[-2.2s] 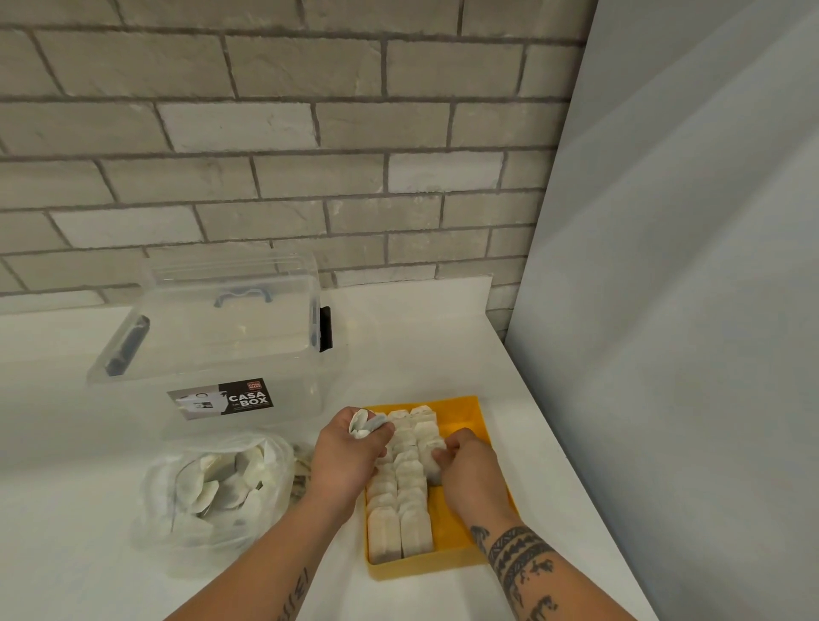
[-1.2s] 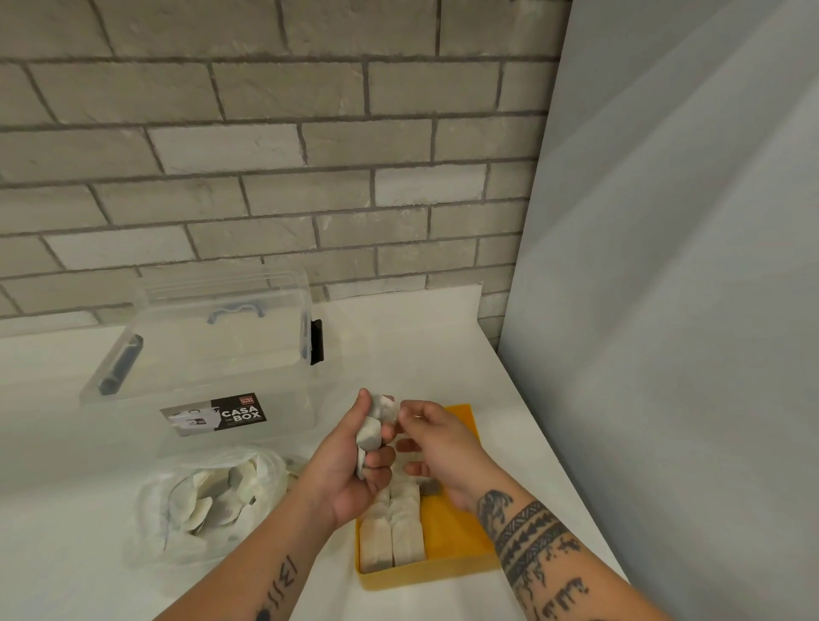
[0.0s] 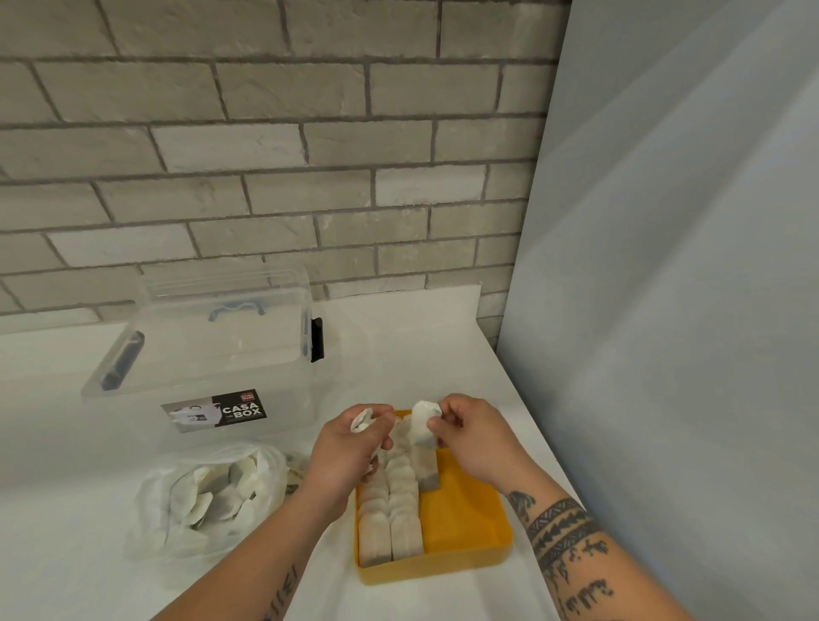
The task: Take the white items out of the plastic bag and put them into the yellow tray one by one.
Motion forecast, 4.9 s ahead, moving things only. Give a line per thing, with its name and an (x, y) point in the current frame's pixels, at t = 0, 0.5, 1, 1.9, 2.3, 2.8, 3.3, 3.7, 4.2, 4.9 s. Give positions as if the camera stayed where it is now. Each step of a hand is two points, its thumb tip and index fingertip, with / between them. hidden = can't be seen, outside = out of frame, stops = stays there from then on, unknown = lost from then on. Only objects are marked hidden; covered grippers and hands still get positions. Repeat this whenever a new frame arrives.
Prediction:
small bunch of white sachets: (363, 420) (345, 441) (342, 446) (367, 431) (368, 426) (364, 407) (378, 420) (359, 427) (347, 445) (346, 445)
white sachet: (425, 423) (429, 468) (428, 478) hidden hidden hidden (428, 474) hidden hidden hidden
white sachet: hidden hidden hidden (372, 426) (383, 427) (402, 407) (410, 422) (434, 450) (429, 476) (427, 481)
left hand: (391, 413)/(395, 411) (369, 443)/(354, 432) (364, 445)/(353, 442) (362, 403)/(380, 405) (367, 398)/(380, 403) (394, 394)/(396, 400) (406, 413)/(407, 415) (381, 419)/(379, 419) (360, 444)/(353, 427) (362, 443)/(354, 427)
right hand: (430, 418)/(435, 430) (439, 450)/(439, 455) (434, 492)/(442, 470) (377, 434)/(386, 430) (399, 420)/(403, 428) (414, 417)/(412, 422) (415, 415)/(413, 413) (439, 447)/(437, 450) (439, 465)/(433, 459) (432, 479)/(436, 453)

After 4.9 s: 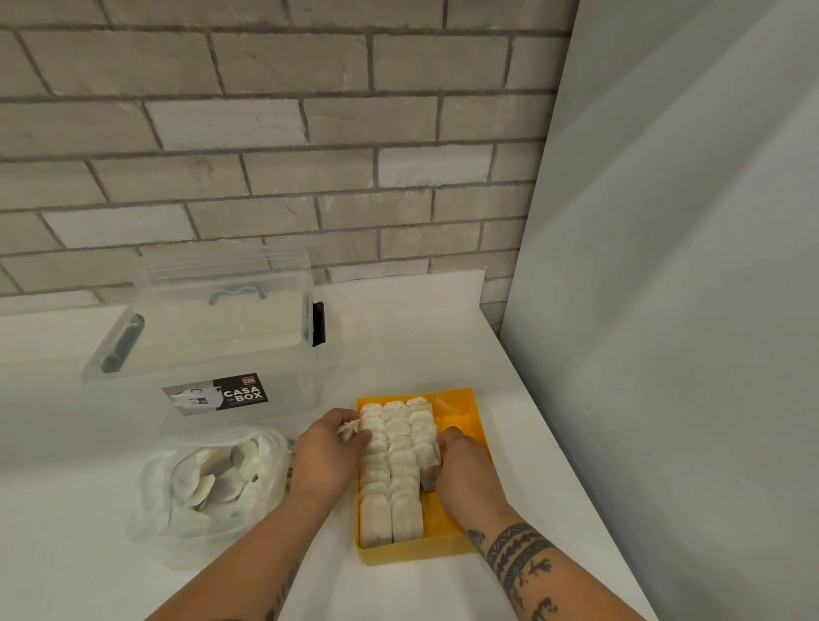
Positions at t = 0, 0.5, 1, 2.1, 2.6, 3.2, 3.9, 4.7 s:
small bunch of white sachets: (348, 429) (370, 414) (382, 397) (370, 402) (346, 414) (347, 429) (346, 403) hidden
white sachet: hidden hidden (410, 401) (428, 422) (434, 476) stops
left hand: (364, 428)/(356, 411) (364, 377)/(380, 395) (389, 393)/(408, 395) (385, 397)/(393, 396) (366, 409)/(363, 405) (363, 436)/(356, 416) (350, 406)/(351, 386) (419, 430)/(420, 424)
right hand: (434, 464)/(438, 439) (427, 416)/(427, 404) (418, 391)/(416, 405) (439, 420)/(440, 429) (437, 473)/(440, 454) (430, 470)/(441, 446) (434, 444)/(445, 424) (433, 429)/(435, 432)

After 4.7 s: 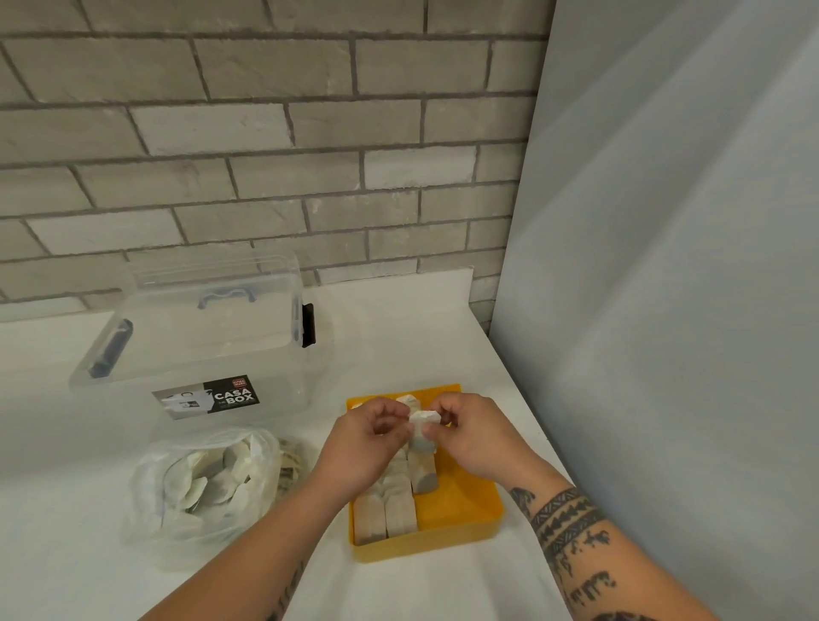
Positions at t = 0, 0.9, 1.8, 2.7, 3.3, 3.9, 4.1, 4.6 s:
clear plastic bag: (207, 492) (207, 492) (207, 492) (193, 515) (193, 509) (173, 504) stops
white sachet: (424, 429) (425, 481) stops
stack of white sachets: hidden hidden hidden hidden (187, 474) (111, 461) (112, 454) (123, 443)
left hand: (409, 426)/(410, 420) (351, 438)/(350, 414) (354, 419)/(349, 400) (172, 491)/(180, 468) (154, 518)/(171, 460) (110, 416)/(161, 414) (122, 438)/(162, 429) (123, 436)/(144, 435)
right hand: (422, 424)/(424, 427) (422, 486)/(436, 443) (421, 441)/(425, 417) (200, 487)/(187, 476) (177, 488)/(181, 496) (104, 460)/(116, 436) (115, 452)/(114, 415) (202, 466)/(189, 442)

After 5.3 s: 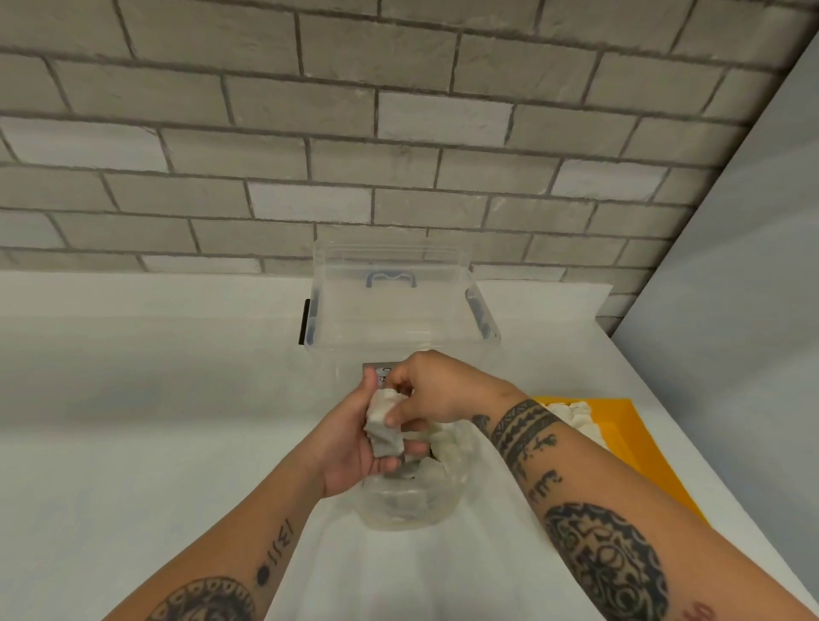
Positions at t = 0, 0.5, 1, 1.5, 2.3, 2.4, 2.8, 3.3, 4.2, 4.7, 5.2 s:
stack of white sachets: (384, 423) (352, 414) (345, 416) (380, 423) (517, 393) (541, 391) (563, 407) (532, 424) (534, 401) (609, 407) (602, 421)
white sachet: hidden hidden (400, 447) (400, 431) (579, 411) (606, 411) (675, 459) (640, 498) (642, 503) (656, 508) (656, 508)
left hand: (380, 371)/(419, 402) (370, 407)/(377, 412) (364, 406)/(369, 410) (386, 382)/(413, 403) (550, 400)/(547, 394) (572, 399)/(568, 393) (584, 407)/(581, 412) (544, 434)/(539, 427) (558, 403)/(547, 404) (632, 408)/(625, 405) (641, 434)/(625, 424)
right hand: (387, 423)/(392, 409) (414, 437)/(408, 418) (398, 432)/(400, 432) (391, 421)/(387, 395) (560, 400)/(560, 400) (582, 403)/(581, 395) (640, 457)/(664, 454) (625, 494)/(617, 479) (620, 508)/(623, 462) (640, 426)/(632, 407) (647, 433)/(646, 431)

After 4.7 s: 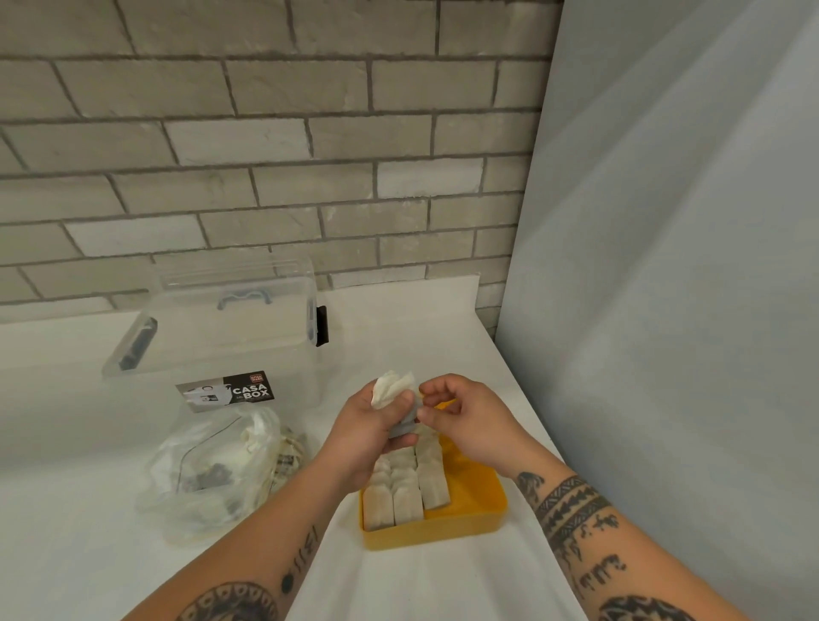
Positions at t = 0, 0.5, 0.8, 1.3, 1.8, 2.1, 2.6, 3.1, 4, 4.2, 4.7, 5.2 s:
stack of white sachets: (393, 394) (388, 409) (375, 414) (373, 421) (373, 421) (372, 418) (384, 405) (384, 414) (369, 424) (372, 415) (399, 411) (402, 406)
white sachet: hidden (421, 407) (440, 449) (436, 492) (433, 490) (431, 484) (435, 490) (435, 490) hidden hidden hidden hidden
white sachet: hidden hidden hidden hidden hidden hidden (412, 411) (430, 432) (434, 495) stops
left hand: (412, 392)/(413, 390) (421, 417)/(416, 409) (397, 418)/(396, 415) (390, 421)/(390, 419) (392, 423)/(392, 420) (391, 424)/(391, 420) (413, 404)/(409, 400) (411, 412)/(409, 412) (375, 424)/(380, 411) (378, 414)/(384, 403) (422, 415)/(416, 407) (424, 405)/(423, 401)
right hand: (416, 409)/(418, 392) (419, 414)/(421, 413) (442, 448)/(451, 445) (439, 506)/(445, 490) (437, 477)/(439, 469) (435, 475)/(442, 457) (415, 417)/(414, 407) (431, 443)/(443, 441) (437, 504)/(448, 483) (449, 464)/(452, 456) (426, 409)/(424, 399) (438, 398)/(437, 407)

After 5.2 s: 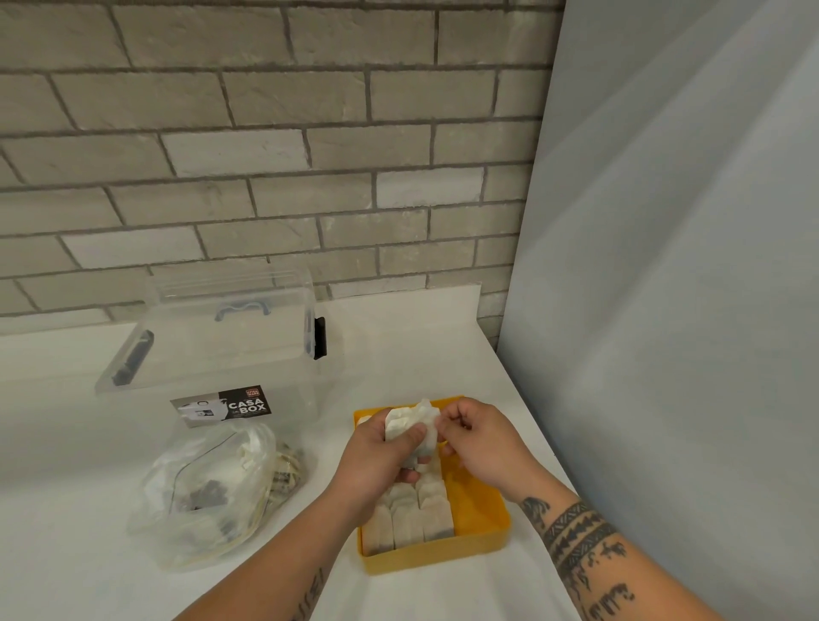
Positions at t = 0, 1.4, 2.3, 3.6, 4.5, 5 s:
stack of white sachets: (401, 424) (399, 443) (351, 402) (341, 401) (414, 395) (399, 399)
white sachet: (426, 424) (427, 451) (446, 417) (438, 421) hidden hidden
left hand: (423, 423)/(422, 418) (423, 446)/(428, 440) (372, 392)/(365, 396) (355, 401)/(349, 389) (433, 407)/(415, 377) (417, 406)/(417, 394)
right hand: (438, 415)/(437, 425) (429, 450)/(424, 440) (451, 403)/(452, 403) (441, 405)/(449, 409) (417, 395)/(425, 396) (422, 396)/(424, 389)

